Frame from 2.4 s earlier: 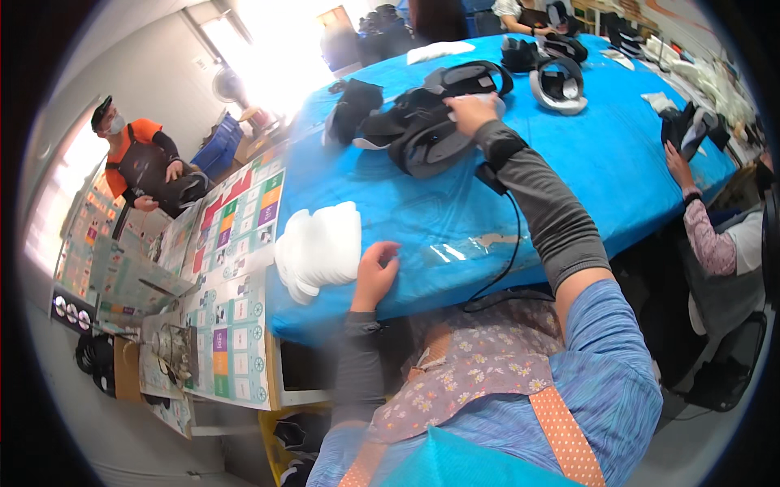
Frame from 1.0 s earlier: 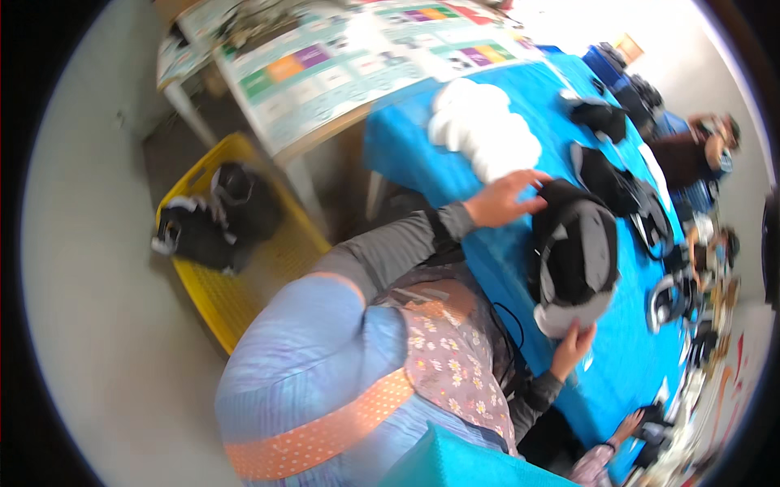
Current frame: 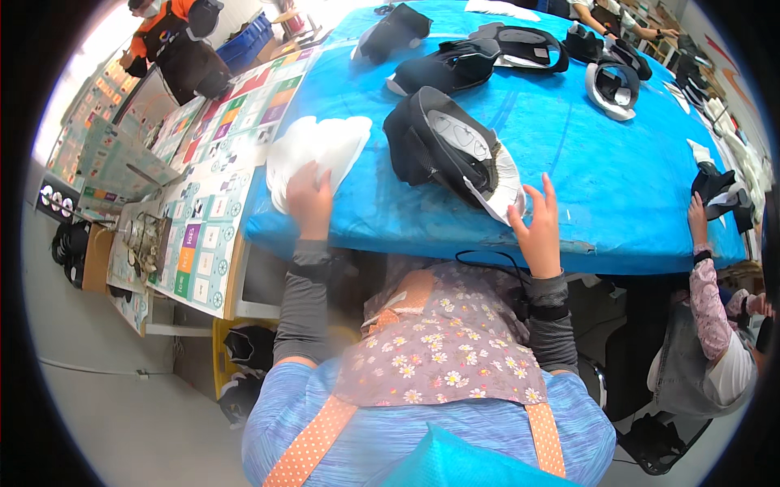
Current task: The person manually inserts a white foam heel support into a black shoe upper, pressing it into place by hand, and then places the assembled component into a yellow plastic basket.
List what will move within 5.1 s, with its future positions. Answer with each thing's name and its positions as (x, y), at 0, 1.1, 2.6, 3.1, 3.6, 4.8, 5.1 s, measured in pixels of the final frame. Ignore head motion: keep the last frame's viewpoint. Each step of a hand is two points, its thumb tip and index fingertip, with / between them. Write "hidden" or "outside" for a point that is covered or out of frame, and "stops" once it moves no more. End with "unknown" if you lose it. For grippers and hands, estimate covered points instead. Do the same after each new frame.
black shoe upper with gray toe lining: (451, 152) (463, 148) (433, 197) (439, 211) (441, 210) (446, 203) (449, 203)
white foam heel support: (305, 177) (418, 192) (439, 165) (380, 198) (377, 193) (368, 207) (368, 211)
left hand: (327, 172)/(315, 164) (398, 196)/(392, 158) (386, 185)/(384, 133) (345, 194)/(353, 157) (360, 197)/(365, 154) (364, 183)/(353, 160) (362, 177)/(353, 163)
right hand: (514, 206)/(529, 184) (426, 211)/(433, 203) (452, 235)/(486, 172) (413, 226)/(420, 181) (408, 219)/(417, 176) (393, 219)/(399, 178) (388, 223)/(394, 184)

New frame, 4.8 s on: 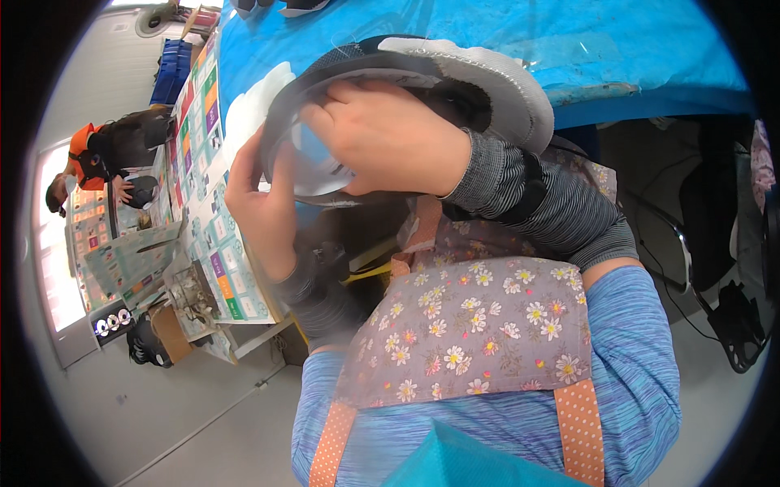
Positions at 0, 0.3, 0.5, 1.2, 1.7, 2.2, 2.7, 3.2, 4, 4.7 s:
black shoe upper with gray toe lining: (405, 103) (411, 100) (410, 102) (413, 105) (405, 105) (408, 103) (412, 104) (416, 89) (406, 80) (406, 101)
left hand: (286, 147)/(265, 129) (283, 140)/(268, 131) (276, 140)/(266, 134) (275, 142)/(271, 124) (270, 126)/(276, 116) (244, 150)/(274, 91) (251, 143)/(276, 97) (333, 129)/(274, 86) (351, 158)/(271, 95) (308, 147)/(276, 111)
right hand: (347, 161)/(317, 116) (345, 168)/(318, 126) (344, 172)/(315, 123) (343, 177)/(312, 127) (353, 184)/(347, 177) (359, 180)/(331, 172) (358, 182)/(327, 166) (358, 166)/(324, 145) (366, 139)/(357, 130) (345, 178)/(341, 170)

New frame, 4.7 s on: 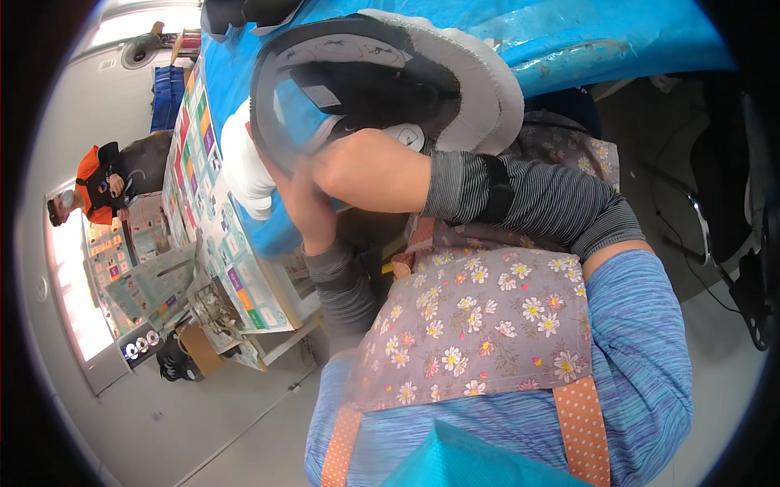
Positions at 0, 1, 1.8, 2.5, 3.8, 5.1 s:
black shoe upper with gray toe lining: (384, 100) (394, 168) (395, 160) (393, 155) (388, 162) (408, 142)
left hand: (294, 160)/(261, 130) (305, 113)/(294, 95) (302, 103)/(295, 108) (307, 125)/(299, 122) (308, 132)/(300, 133) (321, 127)/(324, 144)
right hand: (334, 184)/(330, 177) (345, 65)/(342, 63) (311, 83)/(312, 74) (320, 74)/(326, 64) (367, 65)/(368, 56) (371, 38)/(416, 25)

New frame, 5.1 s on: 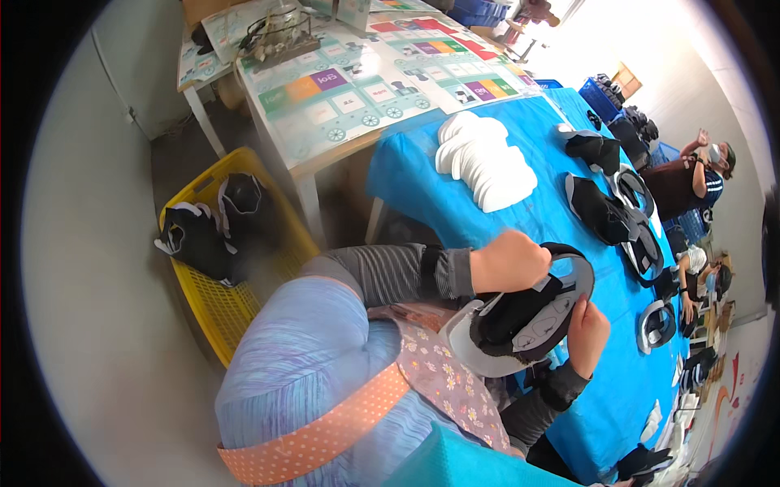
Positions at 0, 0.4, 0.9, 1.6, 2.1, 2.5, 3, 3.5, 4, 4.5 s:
black shoe upper with gray toe lining: (522, 314) (525, 321) (525, 323) (534, 329) (548, 329) (551, 316) (559, 328) (556, 335) (553, 339) (546, 344)
left hand: (546, 270)/(530, 265) (559, 283)/(545, 280) (558, 289)/(565, 245) (561, 290)/(564, 278) (561, 286)/(561, 275) (500, 240)/(502, 232) (389, 143)/(384, 129) (389, 157)/(388, 145) (363, 181)/(364, 177) (360, 194)/(363, 188)
right hand: (580, 296)/(581, 315) (575, 283)/(573, 303) (583, 298)/(602, 293) (594, 305)/(602, 321) (595, 317)/(597, 330) (596, 305)/(601, 322) (596, 326)/(598, 337) (593, 333)/(594, 344) (589, 342)/(585, 351) (585, 348)/(582, 356)

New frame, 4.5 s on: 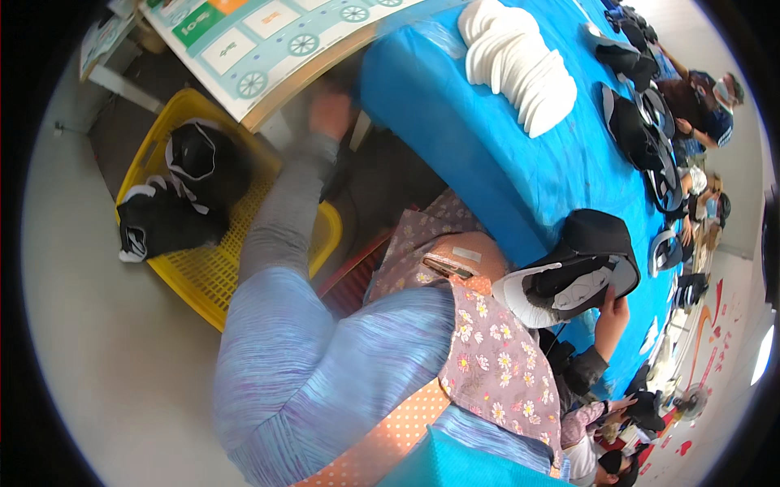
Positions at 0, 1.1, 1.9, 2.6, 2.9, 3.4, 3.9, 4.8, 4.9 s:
black shoe upper with gray toe lining: (573, 273) (571, 283) (592, 280) (606, 277) (598, 281) (595, 291) (592, 294) (580, 292) (579, 290)
left hand: (340, 104)/(343, 95) (350, 112)/(339, 98) (372, 113)/(353, 95) (374, 111)/(372, 91) (368, 114)/(360, 96) (363, 108)/(350, 94) (362, 105)/(346, 92) (348, 113)/(335, 99) (352, 116)/(340, 105)
right hand: (612, 286)/(607, 290) (609, 297)/(605, 300) (621, 291)/(617, 298) (627, 290)/(627, 297) (624, 294)/(622, 303) (623, 304)/(620, 312) (619, 309)/(617, 310) (610, 313)/(613, 310) (611, 311)/(613, 306)

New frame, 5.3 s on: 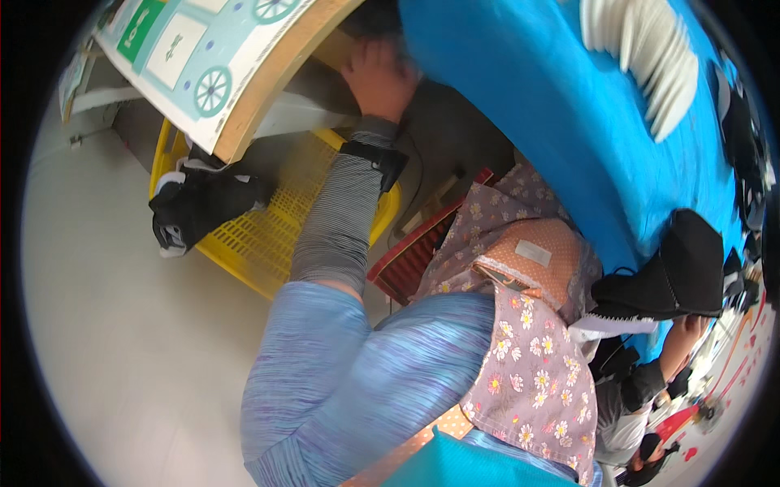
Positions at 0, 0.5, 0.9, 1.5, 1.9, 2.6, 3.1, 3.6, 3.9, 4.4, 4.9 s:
black shoe upper with gray toe lining: (661, 278) (680, 275) (692, 271) (695, 271) (676, 265) (635, 230) (627, 237) (651, 274) stops
left hand: (405, 59)/(389, 39) (414, 57)/(404, 35) (422, 53)/(413, 32) (441, 44)/(430, 31) (421, 47)/(407, 25) (443, 174)/(450, 166) (658, 218)/(691, 181) (692, 225)/(703, 215) (689, 236)/(704, 221) (698, 237)/(709, 227) (699, 243)/(709, 236)
right hand: (685, 309)/(689, 302) (698, 305)/(693, 307) (709, 299)/(700, 307) (709, 300)/(700, 315) (689, 295)/(687, 294) (669, 252)/(664, 248) (683, 240)/(685, 234) (691, 266)/(691, 266) (688, 259)/(686, 259) (697, 262)/(701, 259) (695, 247)/(700, 244)

